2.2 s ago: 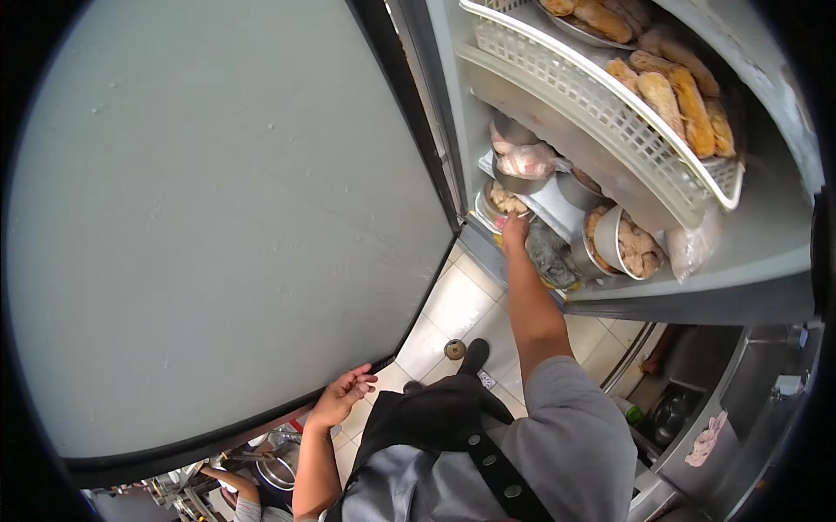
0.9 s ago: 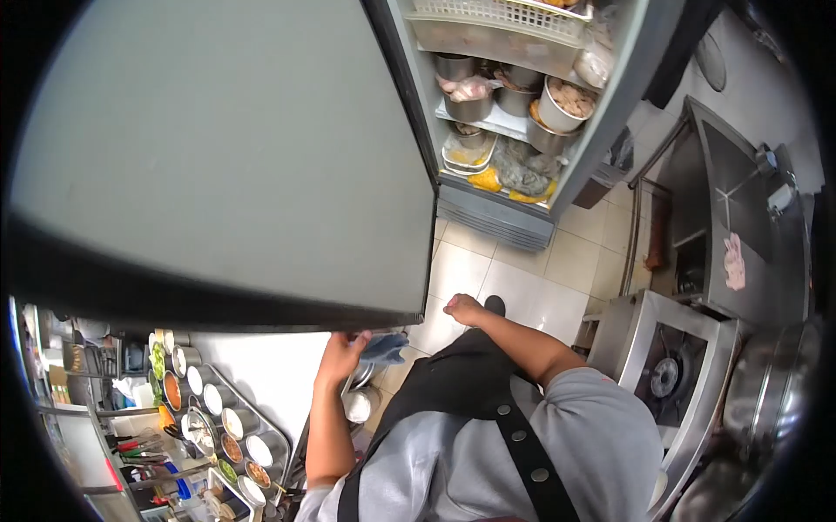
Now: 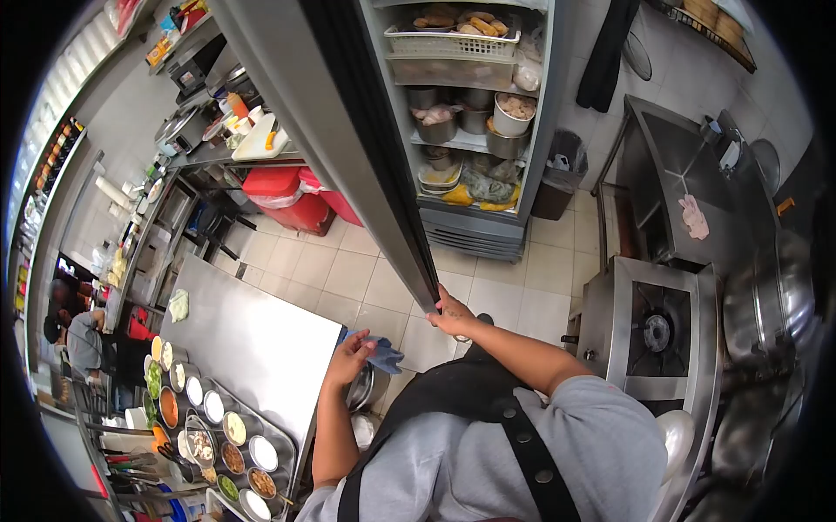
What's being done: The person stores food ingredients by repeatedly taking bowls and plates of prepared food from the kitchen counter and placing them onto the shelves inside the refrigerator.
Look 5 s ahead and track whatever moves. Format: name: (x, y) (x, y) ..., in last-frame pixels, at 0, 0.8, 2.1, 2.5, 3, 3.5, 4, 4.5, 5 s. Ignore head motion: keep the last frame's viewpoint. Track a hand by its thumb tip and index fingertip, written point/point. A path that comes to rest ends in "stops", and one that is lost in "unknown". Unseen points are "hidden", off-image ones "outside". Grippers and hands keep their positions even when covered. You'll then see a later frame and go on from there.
grey refrigerator door: (342, 137) (292, 182) (268, 136) (275, 148) (452, 92) (492, 60) (489, 60) (538, 112) (492, 95)
left hand: (373, 344)/(369, 332) (371, 338)/(367, 324) (335, 302)/(326, 293) (362, 322)/(342, 298) (375, 338)/(373, 320) (359, 282)/(358, 273) (351, 199)/(353, 195) (303, 101)/(305, 100) (340, 80)/(342, 84)
right hand: (428, 317)/(442, 283) (464, 337)/(469, 328) (498, 271)/(505, 275) (471, 309)/(477, 300) (461, 281)/(485, 253) (512, 237)/(520, 220) (541, 211)/(544, 202) (550, 208)/(558, 204) (468, 208)/(482, 208)

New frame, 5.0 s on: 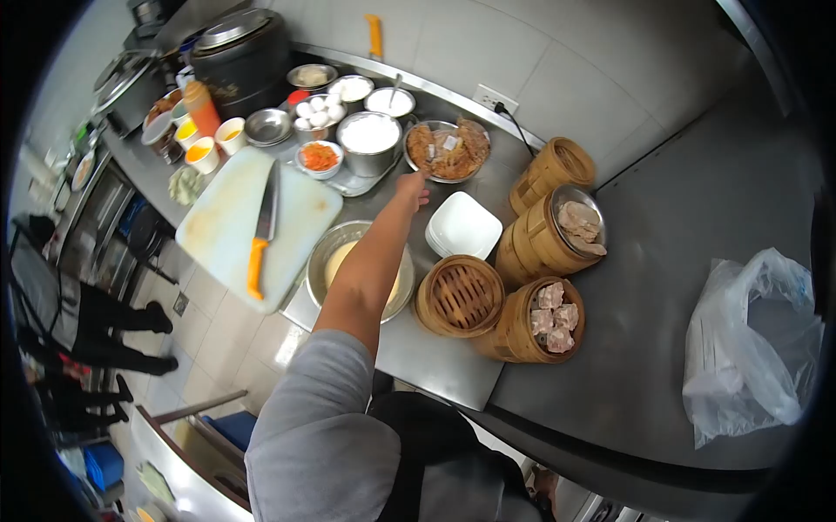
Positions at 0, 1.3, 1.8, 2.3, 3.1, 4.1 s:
grey refrigerator door: (640, 476) (650, 431) (614, 426) (614, 426) (614, 426) (604, 410)
large steel bowl of browned meat: (445, 151) (392, 206) (365, 459) outside outside outside
plastic-wrapped meat piece with label: (473, 141) (445, 171) (396, 427) outside outside outside
left hand: (427, 174)/(424, 177) (370, 260)/(370, 244) (375, 494)/(361, 482) outside outside outside
right hand: (531, 469)/(540, 464) (534, 457)/(539, 455) (531, 464)/(530, 452) outside outside (659, 479)/(656, 461)

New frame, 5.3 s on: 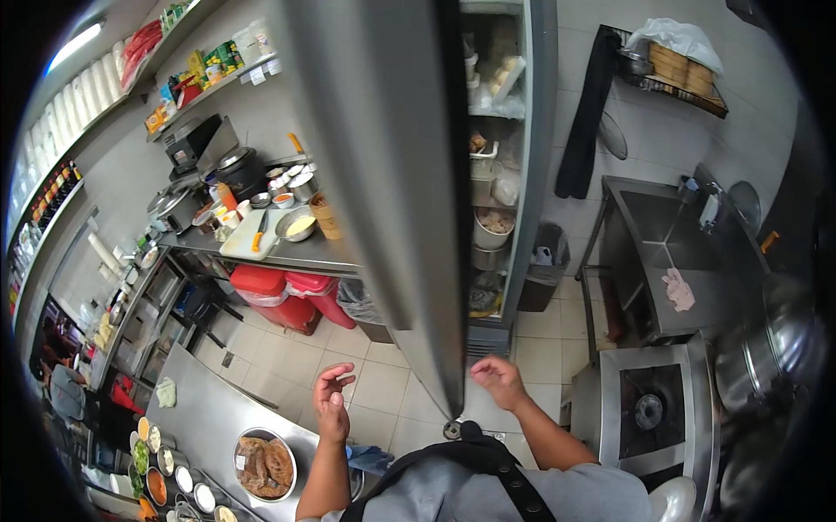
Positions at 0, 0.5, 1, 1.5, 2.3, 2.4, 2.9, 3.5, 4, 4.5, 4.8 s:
grey refrigerator door: (385, 183) (271, 222) (261, 231) (275, 233) (270, 257) (268, 259) (275, 282) (272, 292) (256, 299) stops
left hand: (337, 396)/(340, 369) (330, 434)/(299, 403) (311, 435)/(282, 425) (320, 422)/(287, 413) (288, 416)/(277, 413) (288, 417)/(282, 414) (327, 426)/(315, 412) (326, 424)/(307, 408) (375, 431)/(371, 433) (420, 454)/(412, 469) (439, 463)/(427, 472)
right hand: (475, 376)/(476, 371) (443, 429)/(448, 426) (419, 455)/(425, 449) (420, 458)/(426, 449) (426, 465)/(430, 456) (427, 465)/(431, 456) (420, 468)/(425, 459) (432, 466)/(437, 456) (482, 455)/(497, 454) (499, 448)/(505, 455) (503, 458)/(504, 465)

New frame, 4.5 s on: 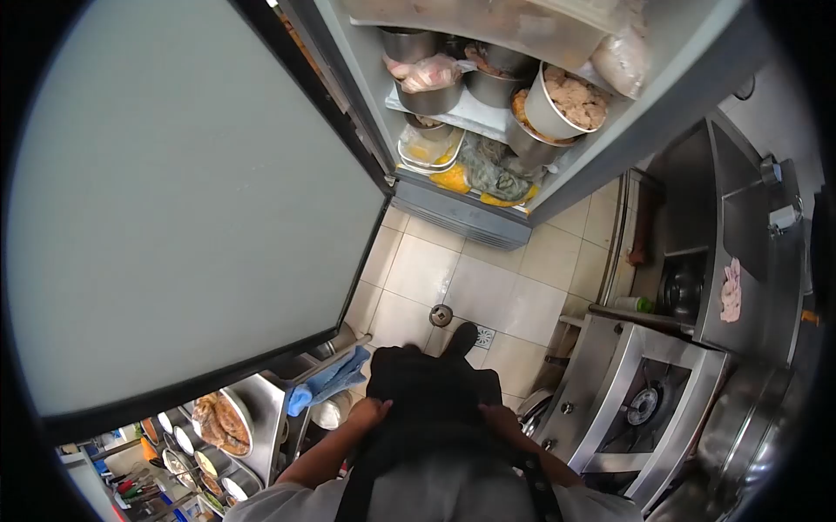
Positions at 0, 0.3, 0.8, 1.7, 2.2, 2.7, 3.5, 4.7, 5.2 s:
small steel bowl of pale meat chunks: (427, 121) (427, 121) (427, 121) (427, 121) (427, 121) (428, 118) (427, 119) (439, 229) (437, 228)
clear bag of dark food: hidden hidden (509, 153) (518, 123) (517, 125) (498, 122) (502, 122) (468, 90) (473, 100)
left hand: (390, 406)/(380, 416) (412, 408)/(397, 416) (394, 292)/(381, 285) (436, 219)/(436, 216) (439, 209)/(435, 203) (410, 134)/(411, 132) (411, 124)/(417, 125) (426, 241)/(428, 238) (424, 239)/(427, 237)
right hand: (482, 412)/(486, 417) (483, 421)/(483, 424) (488, 319)/(493, 319) (477, 144)/(503, 144) (484, 143)/(507, 137) (474, 152)/(499, 140) (482, 139)/(528, 140) (489, 87)/(487, 76) (499, 95)/(491, 84)

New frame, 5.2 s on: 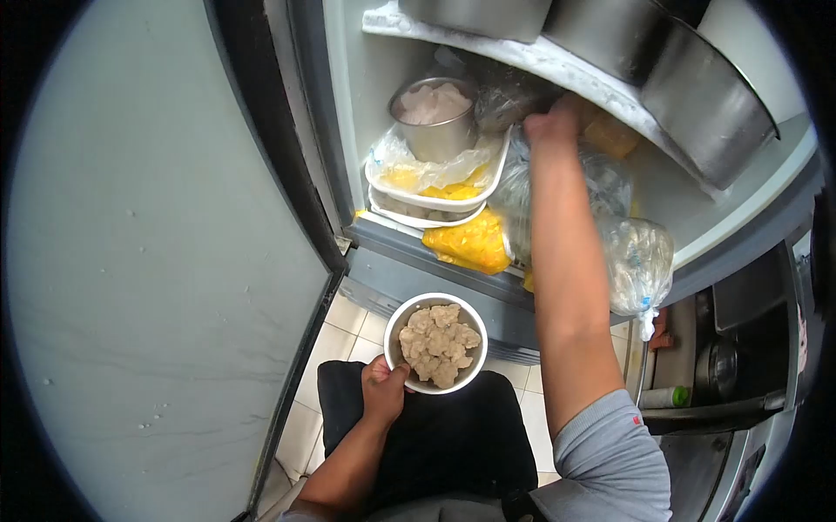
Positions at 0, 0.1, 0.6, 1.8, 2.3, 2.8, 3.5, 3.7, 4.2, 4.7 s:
small steel bowl of pale meat chunks: (435, 343) (435, 345) (433, 345) (377, 344) (357, 382) hidden hidden hidden hidden hidden
small knotted clear bag of pale food: (639, 265) (639, 265) (639, 265) (639, 265) (639, 265) (639, 265) (642, 279) (636, 276) (633, 296) (469, 287)
clear bag of dark food: (509, 102) (510, 103) (503, 102) (500, 99) (508, 94) (491, 94) (487, 100) (510, 96) stops
left hand: (404, 364)/(411, 361) (404, 364)/(410, 362) (403, 369)/(407, 359) (349, 361)/(351, 353) (350, 397)/(352, 393) (384, 371)/(382, 370) (617, 274)/(623, 234) (621, 265)/(629, 227) (613, 289)/(628, 261) (454, 305)/(426, 263)
right hand: (580, 74)/(557, 63) (580, 76)/(558, 63) (557, 76)/(534, 69) (539, 60)/(525, 50) (540, 60)/(522, 51) (525, 67)/(511, 61) (513, 92)/(524, 95) (499, 118)/(540, 109) (608, 325)/(642, 320) (575, 214)/(587, 164)

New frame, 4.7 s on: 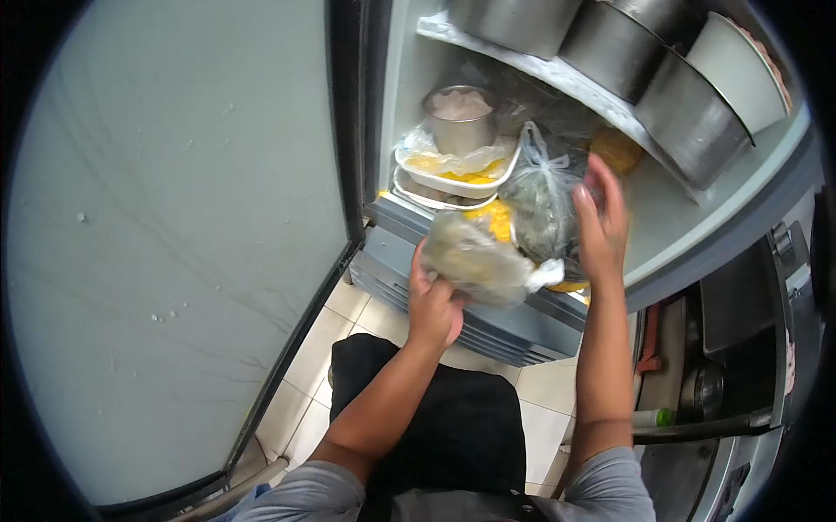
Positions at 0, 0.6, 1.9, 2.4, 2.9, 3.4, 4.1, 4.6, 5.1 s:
small steel bowl of pale meat chunks: hidden (324, 357) hidden hidden hidden hidden (339, 374) (341, 371) (346, 366)
small knotted clear bag of pale food: (479, 260) (464, 274) (459, 287) (458, 287) (460, 290) (528, 170) (462, 150) (523, 113) (477, 84)
clear bag of dark food: (525, 100) (508, 99) (532, 101) (521, 94) (525, 96) (525, 96) (525, 96) hidden hidden
left hand: (466, 270)/(444, 234) (449, 284)/(437, 249) (442, 295)/(435, 265) (440, 293)/(432, 262) (438, 291)/(433, 259) (373, 316)/(369, 300) (336, 394)/(326, 395) (344, 388)/(342, 392) (344, 376)/(343, 374)
right hand: (576, 200)/(588, 160) (540, 107)/(523, 72) (538, 118)/(563, 109) (529, 94)/(549, 94) (501, 322)/(522, 282) (540, 211)/(550, 172) (504, 170)/(504, 131) (560, 108)/(557, 115) (521, 76)/(512, 76)

